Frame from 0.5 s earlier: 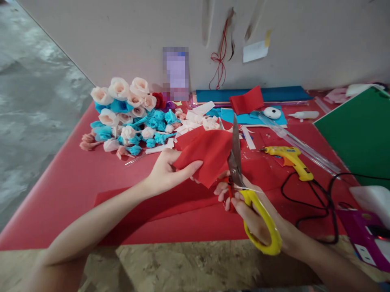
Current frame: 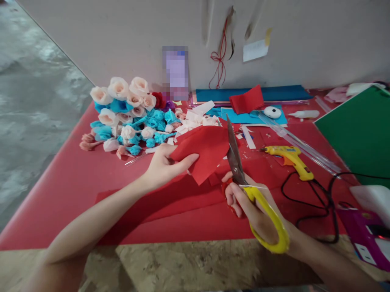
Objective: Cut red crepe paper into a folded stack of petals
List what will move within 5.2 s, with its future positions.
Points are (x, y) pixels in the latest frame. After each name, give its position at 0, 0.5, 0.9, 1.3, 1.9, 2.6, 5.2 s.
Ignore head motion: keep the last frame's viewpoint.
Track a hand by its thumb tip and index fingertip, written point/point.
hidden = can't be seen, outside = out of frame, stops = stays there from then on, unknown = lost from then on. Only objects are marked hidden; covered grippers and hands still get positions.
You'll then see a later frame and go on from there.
yellow-handled scissors: (244, 186) (243, 186) (245, 179) (244, 183) (249, 169) (249, 163) (251, 185)
folded red crepe paper stack: (203, 152) (200, 146) (198, 148) (201, 158) (205, 162) (216, 195) (206, 166)
left hand: (198, 156)/(186, 172) (191, 149)/(174, 162) (190, 150)/(180, 162) (195, 156)/(187, 166) (196, 161)/(187, 170) (209, 176)/(208, 169) (201, 170)/(191, 186)
right hand: (230, 183)/(224, 186) (230, 185)/(226, 191) (228, 185)/(225, 176) (232, 185)/(229, 192) (235, 169)/(236, 189) (228, 186)/(229, 173) (240, 190)/(238, 192)

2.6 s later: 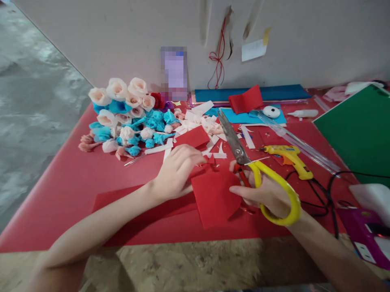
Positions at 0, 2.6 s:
yellow-handled scissors: (249, 163) (250, 185)
folded red crepe paper stack: (216, 195) (205, 166)
left hand: (208, 177)/(207, 169) (201, 171)/(190, 186)
right hand: (228, 187)/(229, 173) (239, 190)/(238, 192)

